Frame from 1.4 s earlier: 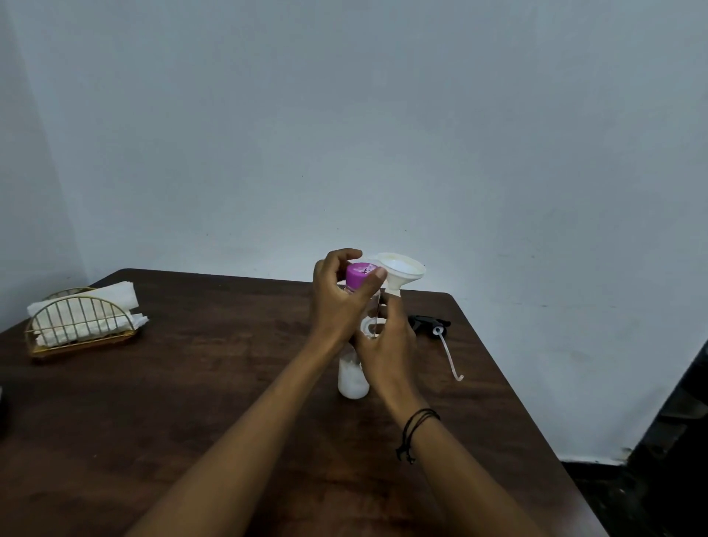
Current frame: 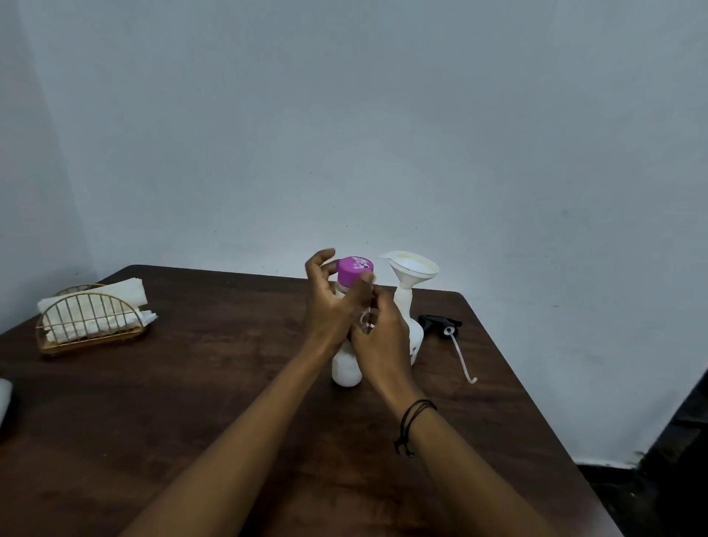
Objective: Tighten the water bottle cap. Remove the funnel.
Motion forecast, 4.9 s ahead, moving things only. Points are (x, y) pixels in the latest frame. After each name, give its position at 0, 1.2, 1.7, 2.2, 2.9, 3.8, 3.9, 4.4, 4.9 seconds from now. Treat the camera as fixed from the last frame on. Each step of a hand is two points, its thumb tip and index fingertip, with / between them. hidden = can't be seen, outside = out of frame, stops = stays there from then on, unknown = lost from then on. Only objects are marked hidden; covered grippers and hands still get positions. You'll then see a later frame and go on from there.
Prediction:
clear water bottle: (350, 341) (301, 267) stops
purple bottle cap: (355, 270) (302, 231) stops
white funnel: (410, 270) (410, 270) (410, 270) (410, 270) (413, 267) (327, 273) (306, 285) (254, 311) (254, 312)
left hand: (365, 269)/(339, 253) (303, 265)/(295, 250) (304, 265)/(288, 255) (332, 254)/(335, 261) (379, 255)/(382, 249) (300, 263)/(305, 254) (281, 276)/(283, 266) (233, 300)/(232, 292) (235, 308)/(225, 297)
right hand: (346, 313)/(357, 293) (302, 265)/(304, 250) (305, 271)/(316, 264) (376, 255)/(377, 249) (425, 277)/(443, 263) (344, 267)/(354, 262) (322, 281)/(327, 290) (269, 313)/(272, 315) (269, 316)/(276, 307)

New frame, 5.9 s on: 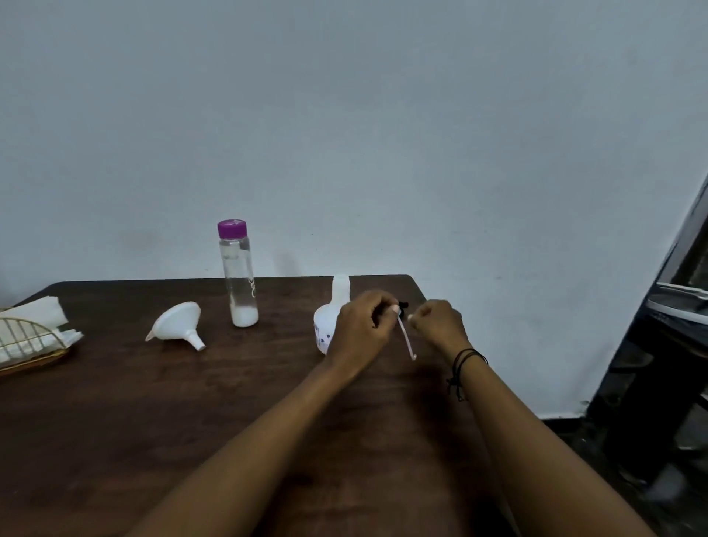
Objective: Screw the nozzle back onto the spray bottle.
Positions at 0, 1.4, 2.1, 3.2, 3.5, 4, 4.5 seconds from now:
black spray nozzle with tube: (403, 309) (410, 247) (388, 157) (337, 264) (338, 263) (332, 259) (332, 258)
white spray bottle: (330, 321) (330, 321) (345, 324) (346, 327) (347, 329) (342, 333) (338, 336)
left hand: (391, 307)/(394, 309) (375, 296)/(380, 302) (345, 286)/(325, 267) (344, 291)/(340, 287) (345, 290)/(340, 275) (338, 291)/(340, 277) (339, 294)/(335, 284)
right hand: (411, 316)/(414, 324) (415, 263)/(423, 264) (376, 177)/(410, 148) (339, 278)/(346, 248) (334, 277)/(346, 251) (333, 279)/(349, 257) (333, 277)/(332, 276)

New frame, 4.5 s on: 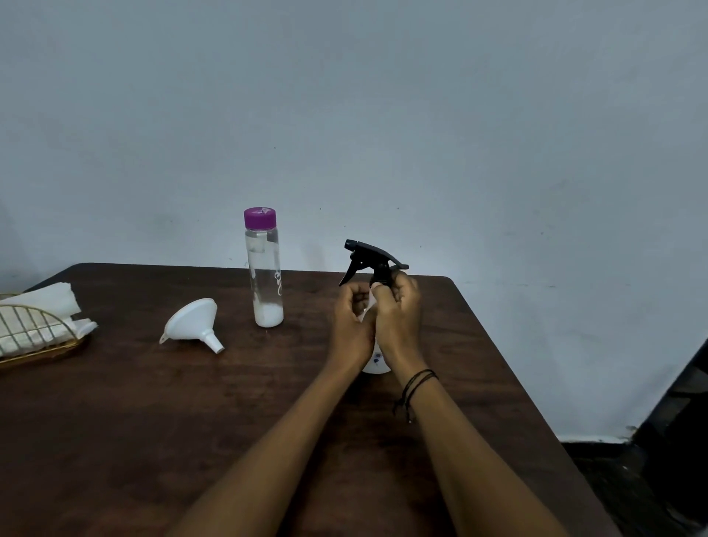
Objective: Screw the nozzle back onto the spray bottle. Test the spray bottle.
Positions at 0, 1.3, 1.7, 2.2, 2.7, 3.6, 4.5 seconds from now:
black spray nozzle with tube: (372, 258) (381, 258) (379, 257) (380, 259) (388, 263) (404, 348) (392, 327)
white spray bottle: (375, 351) (381, 351) (382, 355) (376, 351) (382, 357) (495, 426) (483, 402)
left hand: (378, 300)/(375, 289) (379, 302)/(375, 298) (377, 299)/(382, 296) (381, 300)/(387, 297) (373, 316)/(382, 334) (286, 318)/(297, 322) (302, 326)/(311, 330)
right hand: (373, 281)/(371, 280) (371, 280)/(370, 284) (372, 282)/(368, 281) (371, 282)/(368, 282) (356, 284)/(373, 269) (384, 389)/(390, 379) (371, 365)/(380, 348)

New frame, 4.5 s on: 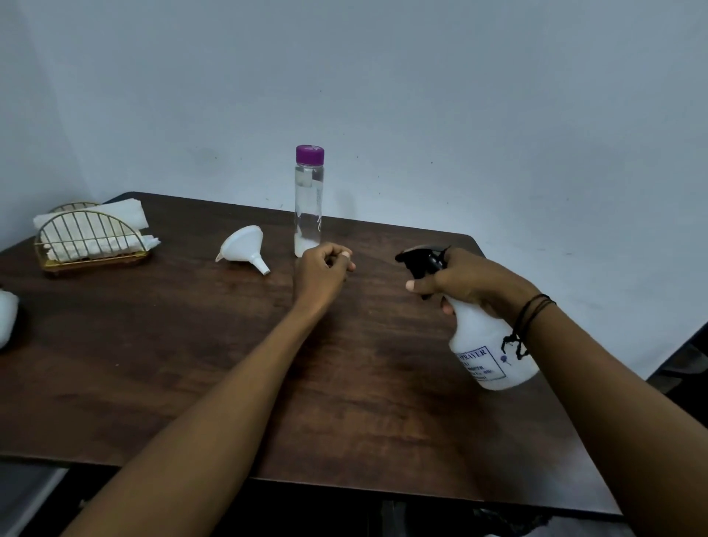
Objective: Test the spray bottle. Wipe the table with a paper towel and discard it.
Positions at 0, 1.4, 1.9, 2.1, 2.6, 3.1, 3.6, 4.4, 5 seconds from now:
black spray nozzle with tube: (423, 261) (443, 202) stops
white spray bottle: (490, 344) (426, 271) stops
white paper towel: (100, 216) (100, 216) (100, 216) (100, 216) (100, 216) (128, 215) (143, 194) (324, 270) (323, 310)
left hand: (344, 252)/(353, 256) (336, 244)/(344, 246) (176, 199)/(183, 195) (117, 192)/(122, 187) (105, 225)/(96, 194) (114, 226)/(99, 199) (122, 222)/(106, 203) (302, 261)/(294, 248) (292, 253)/(288, 246)
right hand: (406, 285)/(412, 275) (383, 223)/(393, 215) (194, 207)/(192, 210) (157, 218)/(148, 213) (159, 229)/(143, 221) (155, 229)/(145, 221) (172, 189)/(172, 189) (352, 278)/(346, 268) (320, 358)/(320, 323)

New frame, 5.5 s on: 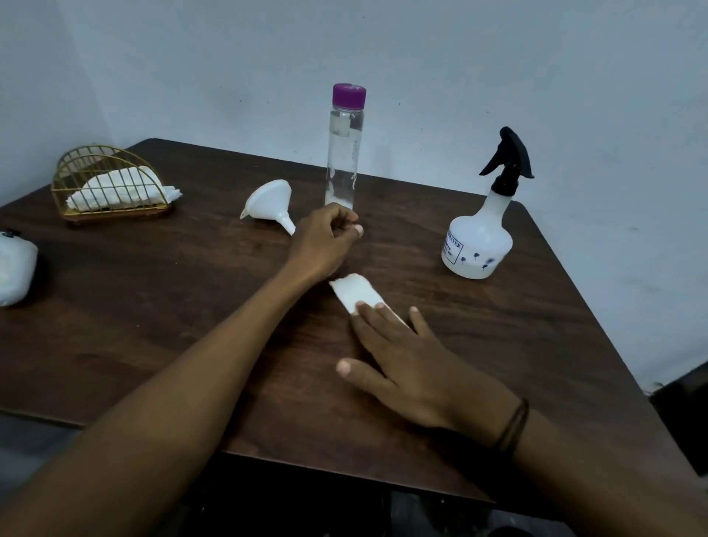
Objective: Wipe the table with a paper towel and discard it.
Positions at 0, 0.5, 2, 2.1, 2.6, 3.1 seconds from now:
white paper towel: (362, 297) (441, 295) outside outside outside outside
left hand: (359, 225)/(355, 220) (375, 249)/(374, 242) (562, 328)/(546, 333) (596, 328)/(590, 343) outside outside
right hand: (343, 363)/(351, 310) (388, 341)/(396, 307) (607, 351)/(599, 339) (633, 364)/(639, 337) outside outside

